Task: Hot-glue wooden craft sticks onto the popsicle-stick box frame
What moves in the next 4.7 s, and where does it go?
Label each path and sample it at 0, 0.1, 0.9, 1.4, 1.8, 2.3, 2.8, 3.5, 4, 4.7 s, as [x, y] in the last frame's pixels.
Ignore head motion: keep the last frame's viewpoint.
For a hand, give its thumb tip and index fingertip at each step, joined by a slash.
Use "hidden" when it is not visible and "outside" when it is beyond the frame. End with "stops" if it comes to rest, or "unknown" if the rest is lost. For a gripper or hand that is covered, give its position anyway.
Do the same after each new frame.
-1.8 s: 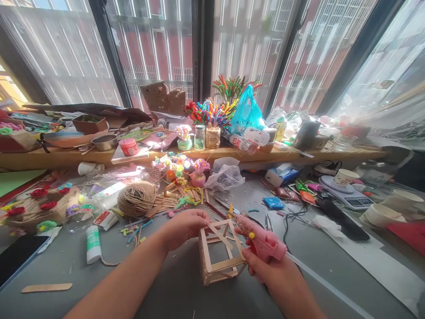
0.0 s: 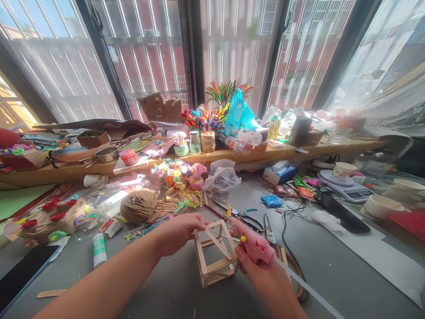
left hand: [209, 230]/[199, 229] [209, 231]/[199, 230] [205, 235]/[202, 232] [211, 234]/[208, 228] [213, 236]/[209, 230] [208, 247]/[212, 251] [209, 238]/[211, 232] [215, 235]/[211, 230] stops
right hand: [236, 245]/[233, 242] [236, 245]/[232, 244] [228, 256]/[228, 225] [226, 254]/[227, 227] [226, 254]/[228, 228] [226, 255]/[229, 228] [224, 253]/[227, 230] [229, 251]/[229, 229] unknown

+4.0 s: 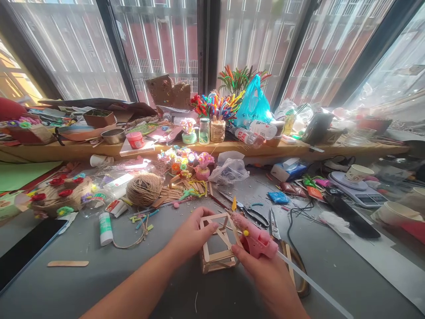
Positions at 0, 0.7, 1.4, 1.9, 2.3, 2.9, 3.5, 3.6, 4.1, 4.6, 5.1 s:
pink hot glue gun: [257, 239] [256, 239] [255, 238] [256, 235] [255, 236] [253, 235] [265, 224] [260, 225] [251, 216] [251, 222] [251, 223]
popsicle-stick box frame: [219, 243] [219, 243] [219, 243] [221, 243] [219, 242] [219, 241] [220, 239] [219, 238] [224, 234] [225, 230] [225, 234]
left hand: [221, 223]/[215, 220] [223, 223]/[214, 218] [223, 224]/[214, 218] [223, 223]/[214, 218] [225, 223]/[214, 217] [224, 223]/[214, 218] [222, 221]/[217, 214] [221, 219]/[217, 213] [221, 235]/[221, 235] [224, 231]/[226, 224] [223, 235]/[224, 228]

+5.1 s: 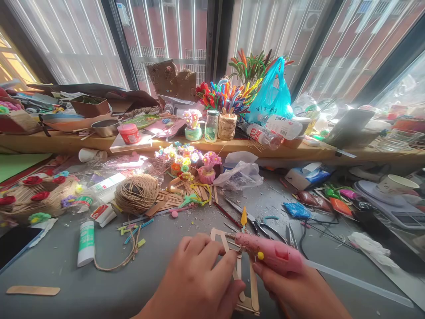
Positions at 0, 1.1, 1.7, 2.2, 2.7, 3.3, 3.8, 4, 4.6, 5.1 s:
pink hot glue gun: [272, 253] [272, 255] [271, 253] [270, 252] [272, 253] [275, 253] [273, 252] [273, 252] [276, 246] [278, 247]
popsicle-stick box frame: [239, 273] [239, 273] [240, 272] [239, 271] [239, 271] [240, 271] [238, 269] [238, 270] [231, 275] [234, 283]
wooden craft stick: [239, 285] hidden hidden hidden [235, 274] [235, 272] [234, 272] [234, 271] [230, 260] [230, 260]
left hand: [236, 275]/[237, 261] [240, 284]/[235, 260] [243, 285]/[233, 261] [239, 278]/[235, 254] [241, 278]/[238, 251] [239, 276]/[236, 247] [238, 275]/[231, 248] [240, 275]/[233, 247] outside/[211, 221] [233, 318]/[218, 228]

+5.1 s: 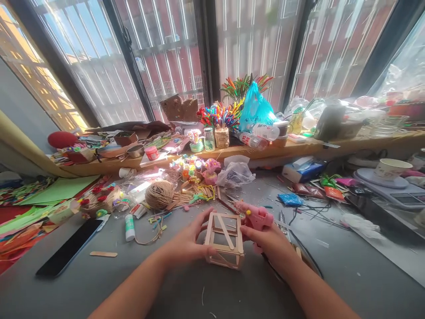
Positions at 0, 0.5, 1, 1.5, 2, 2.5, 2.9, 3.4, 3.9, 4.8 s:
left hand: [219, 250]/[215, 210] [222, 220]/[220, 217] [222, 218]/[220, 217] [221, 217]/[218, 217] [219, 213]/[221, 216] [223, 232]/[223, 223] [231, 244]/[239, 240] [235, 245]/[237, 239] [224, 234]/[231, 229] [224, 229]/[232, 230]
right hand: [238, 225]/[236, 205] [236, 227]/[234, 207] [237, 227]/[233, 206] [236, 227]/[233, 206] [241, 219]/[239, 206] [239, 223]/[236, 207] [238, 225]/[236, 208] [237, 225]/[237, 219] [236, 227]/[235, 219] [235, 225]/[233, 209]

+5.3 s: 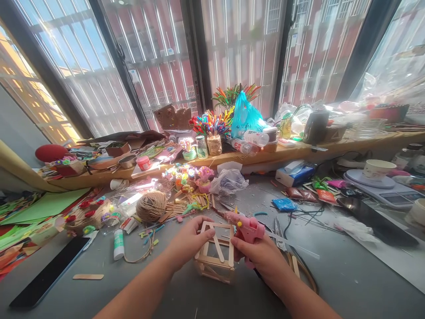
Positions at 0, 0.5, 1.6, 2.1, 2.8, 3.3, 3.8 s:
pink hot glue gun: [248, 228] [247, 228] [248, 228] [248, 228] [249, 227] [251, 229] [259, 230]
popsicle-stick box frame: [216, 253] [216, 253] [215, 253] [215, 252] [214, 251] [218, 254] [217, 241]
left hand: [218, 230]/[215, 225] [218, 229]/[214, 227] [217, 223]/[213, 227] [211, 215]/[213, 222] [193, 212]/[194, 219] [212, 230]/[216, 230] [205, 246]/[202, 214]

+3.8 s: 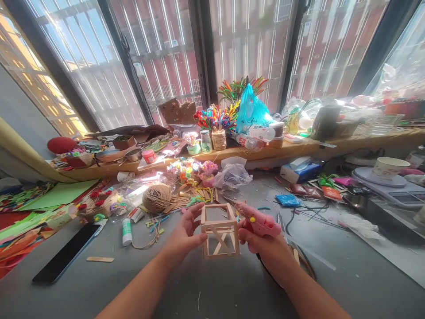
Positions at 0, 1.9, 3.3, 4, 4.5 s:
pink hot glue gun: [262, 222] hidden [264, 213] stops
popsicle-stick box frame: [220, 231] [222, 248] stops
thin wooden craft stick: hidden hidden [200, 198] [197, 187] [210, 205]
left hand: [209, 235]/[206, 205] [209, 198]/[208, 192] [198, 202]/[199, 204] [195, 192]/[195, 190] [215, 211]/[213, 215]

